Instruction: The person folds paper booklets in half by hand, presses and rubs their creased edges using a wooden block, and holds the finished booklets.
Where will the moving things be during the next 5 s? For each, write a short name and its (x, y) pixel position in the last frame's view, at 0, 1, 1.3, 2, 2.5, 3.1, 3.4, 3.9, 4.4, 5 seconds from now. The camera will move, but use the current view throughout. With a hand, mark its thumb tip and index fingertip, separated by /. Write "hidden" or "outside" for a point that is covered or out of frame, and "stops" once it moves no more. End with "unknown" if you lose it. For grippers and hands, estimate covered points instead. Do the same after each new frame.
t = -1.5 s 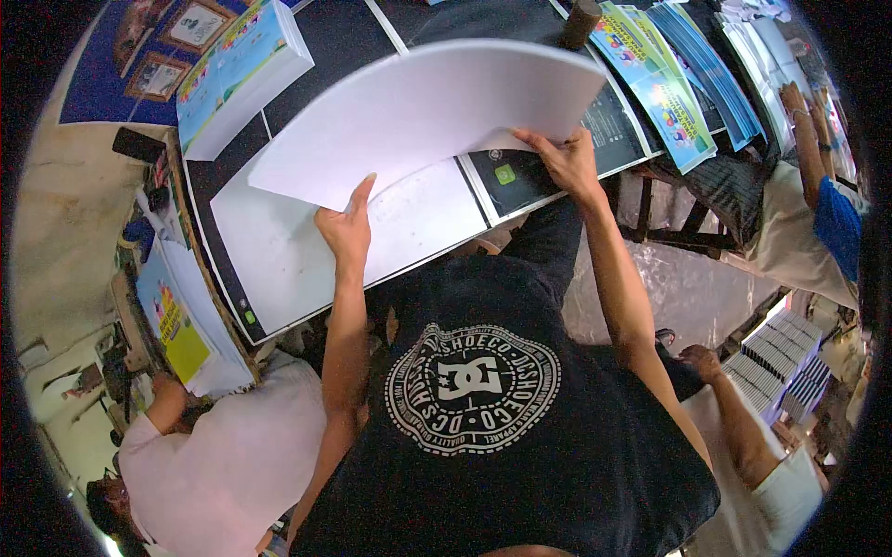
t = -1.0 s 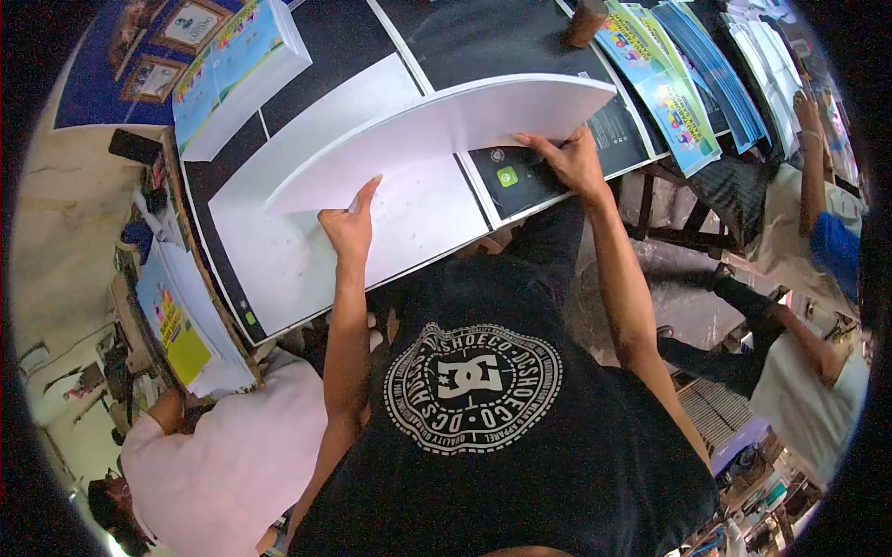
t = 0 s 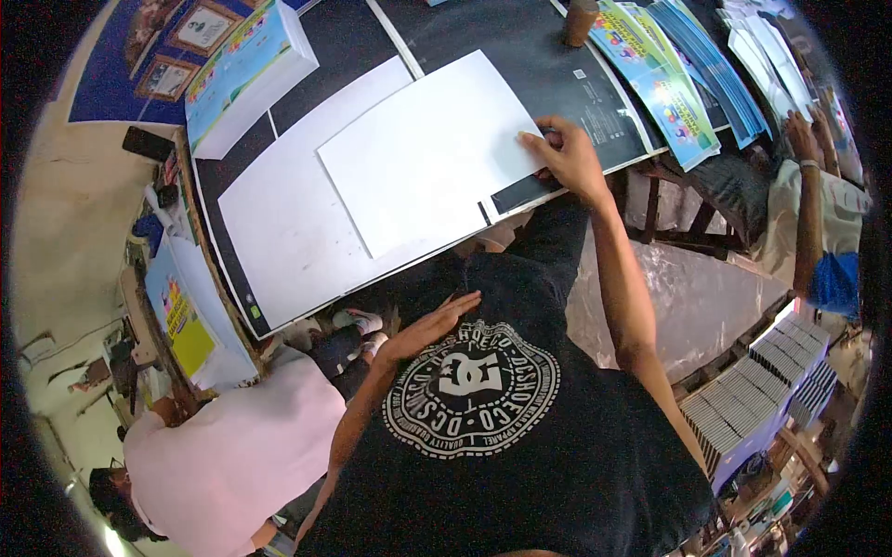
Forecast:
stack of white-backed printed booklet sheets: (429, 150) (439, 147) (455, 144) (404, 152) (381, 127) (382, 160) (378, 153) (397, 156) (425, 211) (435, 208)
left hand: (459, 316)/(478, 299) (459, 279)/(448, 263) (445, 285)/(434, 269) (333, 203)/(309, 199) (298, 179)/(284, 175) (309, 205)/(298, 201) (298, 204)/(287, 199) (346, 220)/(337, 223) (377, 279)/(376, 280) (380, 310)/(367, 291)
right hand: (523, 137)/(532, 134) (525, 134)/(534, 125) (529, 137)/(540, 118) (478, 122)/(488, 122) (509, 139)/(510, 137) (471, 153)/(478, 137) (460, 148)/(469, 133) (477, 168)/(483, 161) (508, 219)/(518, 212) (537, 256)/(549, 219)

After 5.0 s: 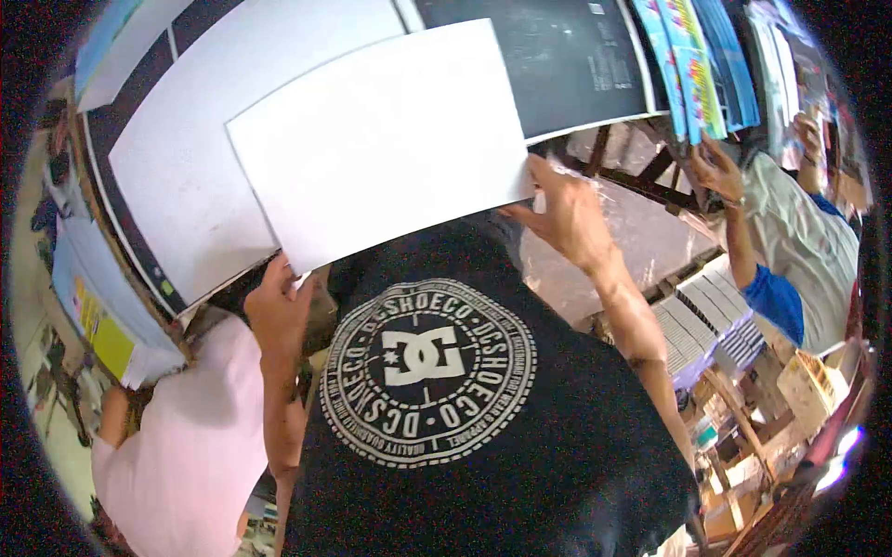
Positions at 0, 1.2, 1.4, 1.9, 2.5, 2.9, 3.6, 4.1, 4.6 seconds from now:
stack of white-backed printed booklet sheets: (383, 143) (345, 46) (385, 89) (381, 89) (384, 103) (379, 97) (382, 98) (382, 100) (379, 160)
left hand: (314, 276)/(294, 251) (225, 154)/(217, 144) (264, 167)/(248, 152) (281, 155)/(254, 144) (248, 173)/(218, 173) (257, 164)/(230, 155) (284, 152)/(250, 136) (291, 156)/(274, 148) (320, 251)/(311, 244)
right hand: (511, 211)/(530, 169) (525, 81)/(525, 77) (513, 99)/(511, 80) (491, 99)/(494, 83) (529, 103)/(532, 84) (499, 100)/(500, 92) (486, 103)/(494, 90) (494, 105)/(505, 88) (484, 197)/(486, 197)

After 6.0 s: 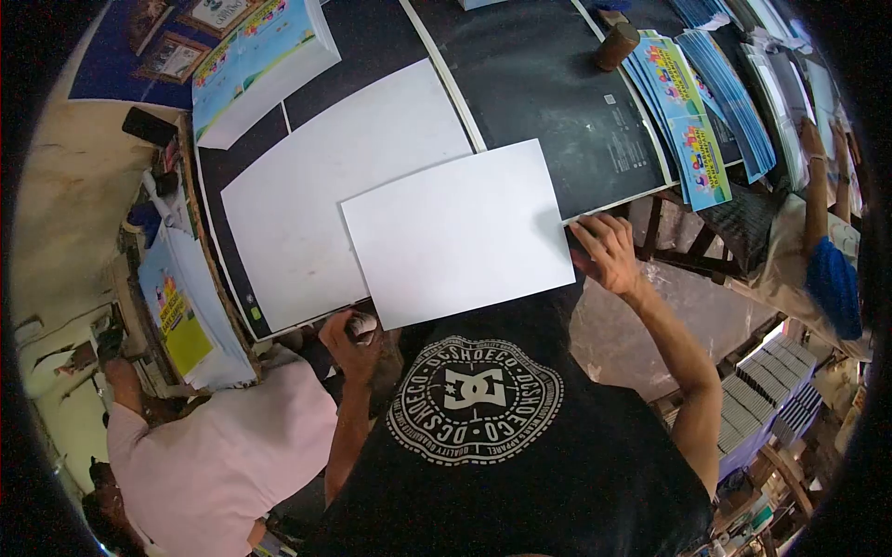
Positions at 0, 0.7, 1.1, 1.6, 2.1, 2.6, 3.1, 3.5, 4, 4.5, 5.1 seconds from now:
left hand: (376, 323)/(346, 308) (384, 295)/(362, 270) (382, 290)/(365, 268) (377, 282)/(366, 268) (377, 281)/(363, 268) (379, 283)/(364, 268) (377, 281)/(364, 268) (378, 282)/(363, 267) (377, 283)/(364, 268) (377, 281)/(364, 268) (368, 277)/(362, 266)
right hand: (578, 251)/(574, 223) (560, 237)/(545, 217) (558, 236)/(543, 216) (558, 240)/(547, 216) (558, 235)/(549, 207) (564, 230)/(548, 197) (558, 234)/(549, 215) stops

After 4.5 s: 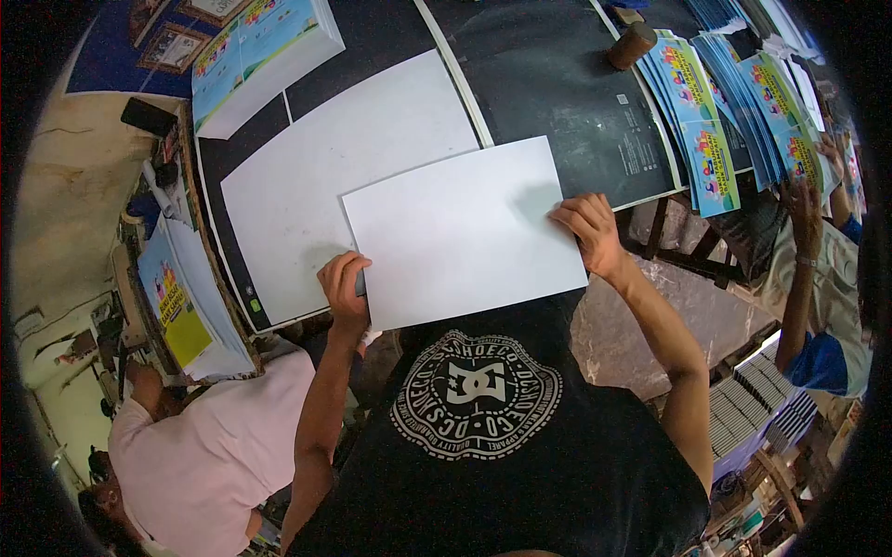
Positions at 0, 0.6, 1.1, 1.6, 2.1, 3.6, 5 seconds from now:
stack of white-backed printed booklet sheets: (464, 233) (465, 228) (449, 206) (448, 200) (453, 196) (437, 197) (444, 195)
left hand: (379, 275)/(366, 262) (369, 271)/(363, 260) (375, 247)/(367, 245) (378, 241)/(374, 240) (382, 239)/(372, 239) (206, 332)/(168, 276) (409, 166)/(401, 158)
right hand: (564, 230)/(555, 213) (564, 230)/(559, 211) (535, 211)/(551, 170) (534, 211)/(571, 140) (378, 215)/(382, 143) (371, 199)/(381, 145) (445, 162)/(466, 115)

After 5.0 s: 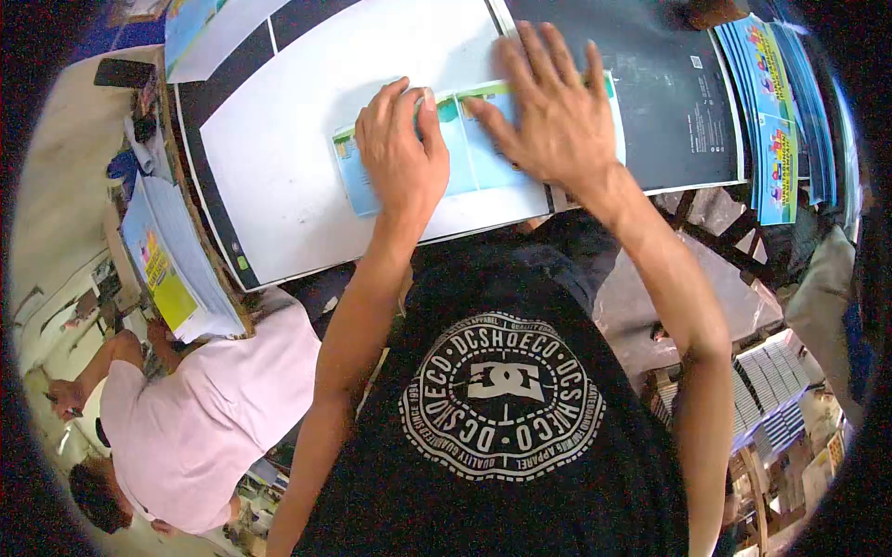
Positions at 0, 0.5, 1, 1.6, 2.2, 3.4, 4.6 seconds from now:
stack of white-backed printed booklet sheets: (474, 142) (471, 141) (500, 138) (544, 142) (539, 141) (547, 142) (568, 140)
left hand: (428, 101)/(417, 90) (433, 104)/(423, 88) (478, 113)/(465, 82) (514, 117)/(499, 86) (507, 132)/(475, 89) (524, 121)/(498, 87) (517, 134)/(471, 101)
right hand: (480, 100)/(513, 42) (484, 103)/(522, 46) (505, 95)/(528, 48) (717, 499)/outside (678, 483)/(634, 531) (561, 485)/(548, 502) (556, 128)/(562, 115)

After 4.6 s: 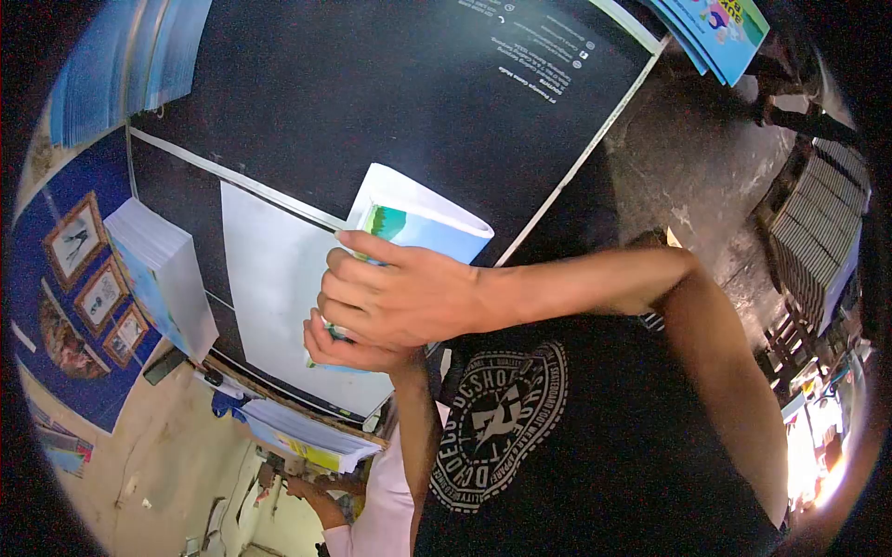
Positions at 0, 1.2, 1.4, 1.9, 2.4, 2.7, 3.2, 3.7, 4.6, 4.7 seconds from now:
stack of white-backed printed booklet sheets: (397, 258) (393, 269) (392, 279) (380, 299) (398, 314) (383, 342) (377, 340) (403, 371) (407, 370) (351, 357)
left hand: (361, 298)/(315, 310) (349, 349)/(323, 354) (384, 366)/(349, 381) (376, 388)/(356, 388) (452, 377)/(430, 361) (437, 391)/(421, 366) (361, 375)/(339, 371) (357, 391)/(337, 377) (317, 411)/(340, 345) (309, 383)/(330, 335)
right hand: (349, 319)/(343, 303) (359, 369)/(367, 353) (408, 391)/(413, 383) (384, 397)/(374, 386) (576, 265)/(557, 247) (496, 279)/(472, 282) (480, 362)/(438, 308) (447, 345)/(453, 320) (443, 332)/(450, 262) (332, 352)/(385, 313)

